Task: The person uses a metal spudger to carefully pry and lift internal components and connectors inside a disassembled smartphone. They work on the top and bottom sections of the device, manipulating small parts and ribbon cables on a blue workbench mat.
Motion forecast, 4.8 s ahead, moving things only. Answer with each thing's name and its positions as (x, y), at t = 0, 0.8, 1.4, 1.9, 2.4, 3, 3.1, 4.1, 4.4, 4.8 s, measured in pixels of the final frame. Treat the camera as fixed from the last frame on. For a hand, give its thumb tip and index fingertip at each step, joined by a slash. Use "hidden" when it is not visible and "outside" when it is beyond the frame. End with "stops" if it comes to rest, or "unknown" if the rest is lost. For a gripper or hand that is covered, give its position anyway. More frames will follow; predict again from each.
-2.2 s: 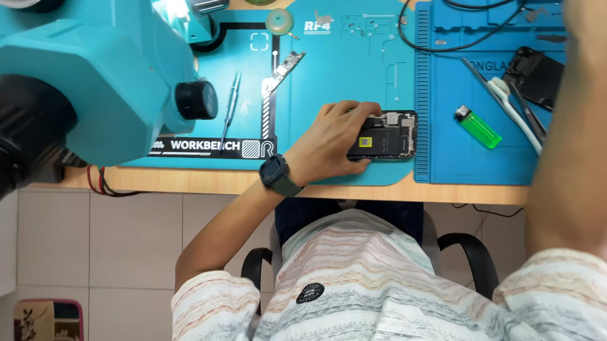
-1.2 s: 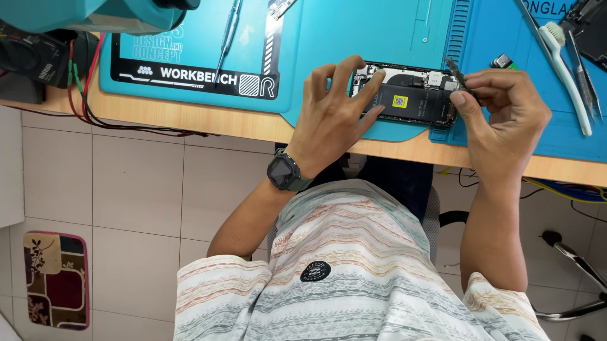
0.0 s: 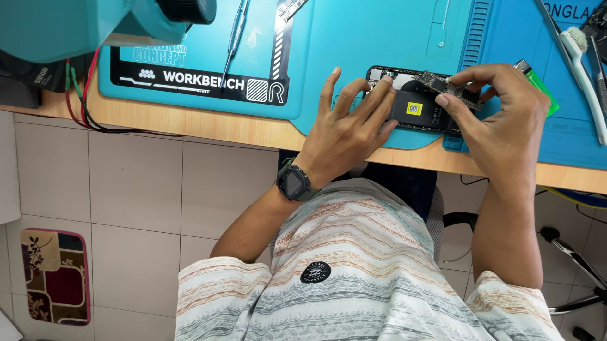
narrow dark phone logic board: (448, 87) (420, 84) (408, 85) (406, 84) (406, 83) (407, 82) (407, 82) (432, 80) stops
left hand: (396, 116)/(392, 91) (396, 122)/(393, 101) (395, 120)/(385, 112) (394, 118)/(385, 111) (394, 118)/(387, 108) (394, 120)/(390, 105) (399, 121)/(394, 97) (421, 85)/(430, 70) (420, 85)/(426, 77) (419, 85)/(418, 86)
right hand: (439, 91)/(455, 80) (424, 91)/(429, 89) (412, 91)/(417, 87) (407, 91)/(415, 88) (414, 86)/(413, 81) (410, 86)/(417, 77) (410, 88)/(418, 72) (451, 96)/(442, 90) (447, 99)/(437, 88) (449, 101)/(440, 84)

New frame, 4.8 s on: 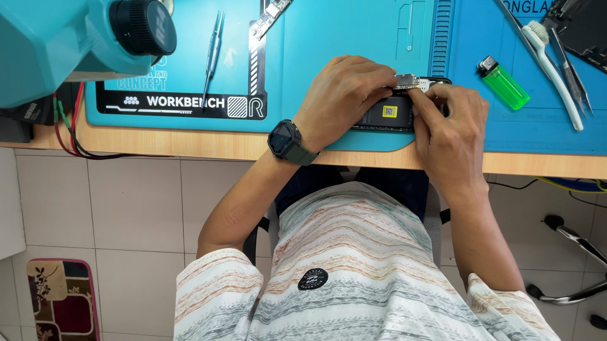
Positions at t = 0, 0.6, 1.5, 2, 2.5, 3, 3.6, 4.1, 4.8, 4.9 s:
opened black smartphone with yellow battery sticker: (397, 103) (397, 103) (397, 103) (397, 103) (397, 103) (397, 103) (394, 109) (392, 118) (394, 115) (396, 115)
narrow dark phone logic board: (406, 82) (406, 83) (405, 85) (413, 84) (410, 85) (415, 87) (417, 98) stops
silver metal spudger tool with textured grip: (572, 73) (572, 73) (572, 73) (572, 73) (564, 70) (575, 81) (456, 100) (539, 104) (515, 105) (506, 103)
left hand: (390, 88)/(389, 89) (385, 87)/(390, 90) (391, 85)/(388, 90) (390, 92)/(397, 83) (386, 91)/(387, 103) (384, 96)/(401, 87) (367, 121)/(371, 113) (394, 110)/(413, 105) (401, 95)/(410, 101) (403, 93)/(415, 96)
right hand: (421, 101)/(410, 86) (420, 101)/(410, 92) (420, 101)/(406, 95) (554, 84)/(554, 71) (572, 79)/(573, 70) (596, 68)/(581, 47) (408, 151)/(456, 125) (491, 128)/(507, 114) (471, 101)/(493, 102) (466, 102)/(487, 101)

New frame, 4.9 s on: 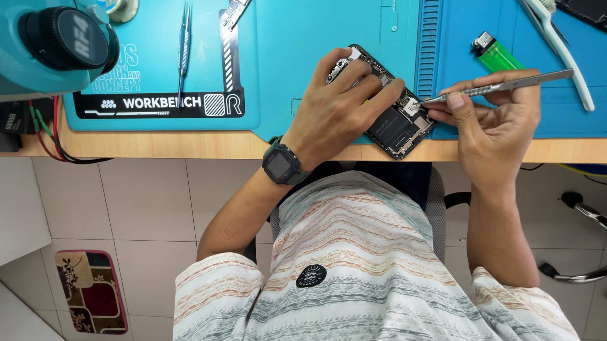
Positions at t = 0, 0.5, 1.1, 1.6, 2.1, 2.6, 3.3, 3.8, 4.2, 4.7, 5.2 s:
opened black smartphone with yellow battery sticker: (383, 102) (380, 102) (377, 102) (378, 103) (377, 103) (379, 102) (383, 105) (367, 101) (375, 100) stops
narrow dark phone logic board: (394, 89) (387, 85) (382, 79) (382, 80) (400, 83) (444, 54) (504, 61) (405, 53) (367, 62) (369, 63) (373, 71)
silver metal spudger tool with textured grip: (495, 88) (494, 90) (496, 93) (460, 81) (429, 71) (489, 30) (547, 56) (432, 39) (377, 50) (374, 51) (372, 61)
left hand: (384, 80)/(396, 83) (378, 102)/(393, 89) (390, 112)/(411, 100) (401, 142)/(386, 126) (400, 142)/(388, 124) (375, 99)/(367, 66) (376, 90)/(375, 71) (354, 88)/(345, 76) (359, 94)/(353, 71) (356, 90)/(350, 75) (357, 87)/(348, 75)
right hand: (454, 86)/(478, 84) (450, 87)/(476, 87) (454, 88)/(483, 87) (383, 89)/(388, 58) (406, 89)/(416, 79) (457, 57)/(446, 49) (467, 80)/(468, 57) (388, 74)/(399, 50) (363, 70)/(351, 31) (375, 69)/(358, 43) (375, 78)/(358, 48)

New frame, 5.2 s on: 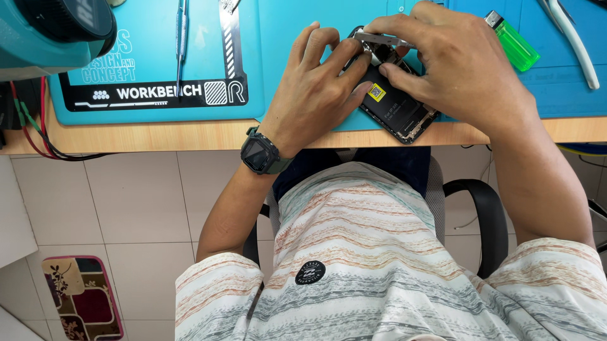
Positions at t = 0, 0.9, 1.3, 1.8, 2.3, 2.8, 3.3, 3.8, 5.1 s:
opened black smartphone with yellow battery sticker: (388, 86) (386, 86) (387, 86) (386, 86) (387, 84) (389, 81) (385, 75) stops
narrow dark phone logic board: (389, 53) (388, 60) (393, 67) (394, 69) stops
silver metal spudger tool with textured grip: (391, 41) (392, 46) (402, 36) (399, 37) outside outside (463, 41) (461, 45) (457, 43)
left hand: (371, 71)/(362, 58) (372, 80)/(361, 60) (371, 77)/(366, 56) (367, 71)/(366, 53) (363, 80)/(365, 60) (356, 67)/(362, 56) stops
right hand: (389, 61)/(372, 30) (393, 57)/(370, 31) (388, 56)/(380, 36) (386, 58)/(380, 36) outside (426, 10)/outside (413, 40)/(438, 39) (411, 52)/(432, 45) (406, 49)/(427, 46)

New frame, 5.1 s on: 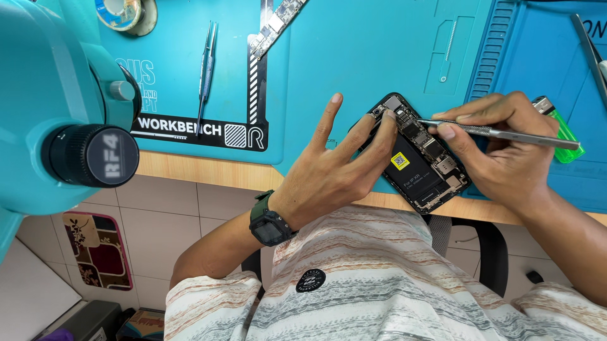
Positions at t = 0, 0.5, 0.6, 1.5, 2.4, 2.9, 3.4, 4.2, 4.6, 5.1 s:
opened black smartphone with yellow battery sticker: (414, 153) (415, 154) (415, 154) (408, 153) (404, 143) stops
silver metal spudger tool with textured grip: (499, 134) (500, 130) (498, 132) (510, 101) (486, 91) (484, 109) (484, 110) (484, 102) stops
right hand: (442, 124)/(466, 125) (452, 118)/(474, 122) (450, 121)/(472, 122) (454, 99)/(493, 90) (442, 104)/(468, 90) (442, 117)/(465, 104) (446, 115)/(466, 107) (451, 106)/(469, 106) (450, 112)/(467, 108) (448, 109)/(471, 101)

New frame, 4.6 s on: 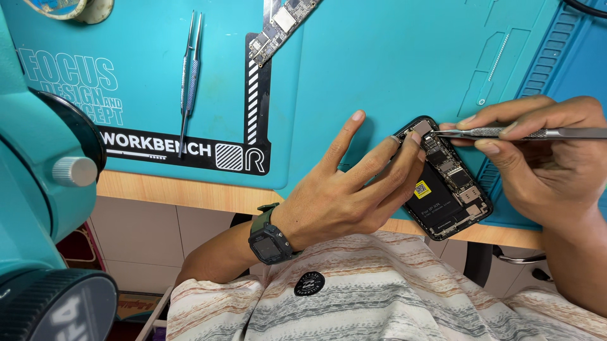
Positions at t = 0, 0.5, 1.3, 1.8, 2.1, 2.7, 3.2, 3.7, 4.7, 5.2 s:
silver metal spudger tool with textured grip: (529, 134) (530, 135) (535, 135) (533, 128) (531, 123) (532, 128) (533, 150) (529, 190) (533, 136) (536, 129)
right hand: (484, 138)/(504, 135) (484, 136)/(513, 131) (495, 135)/(523, 133) (498, 128)/(498, 134) (494, 120)/(520, 118) (489, 121)/(496, 137) (483, 136)/(518, 138) (467, 164)/(489, 170) (484, 130)/(493, 139) (491, 123)/(518, 124)

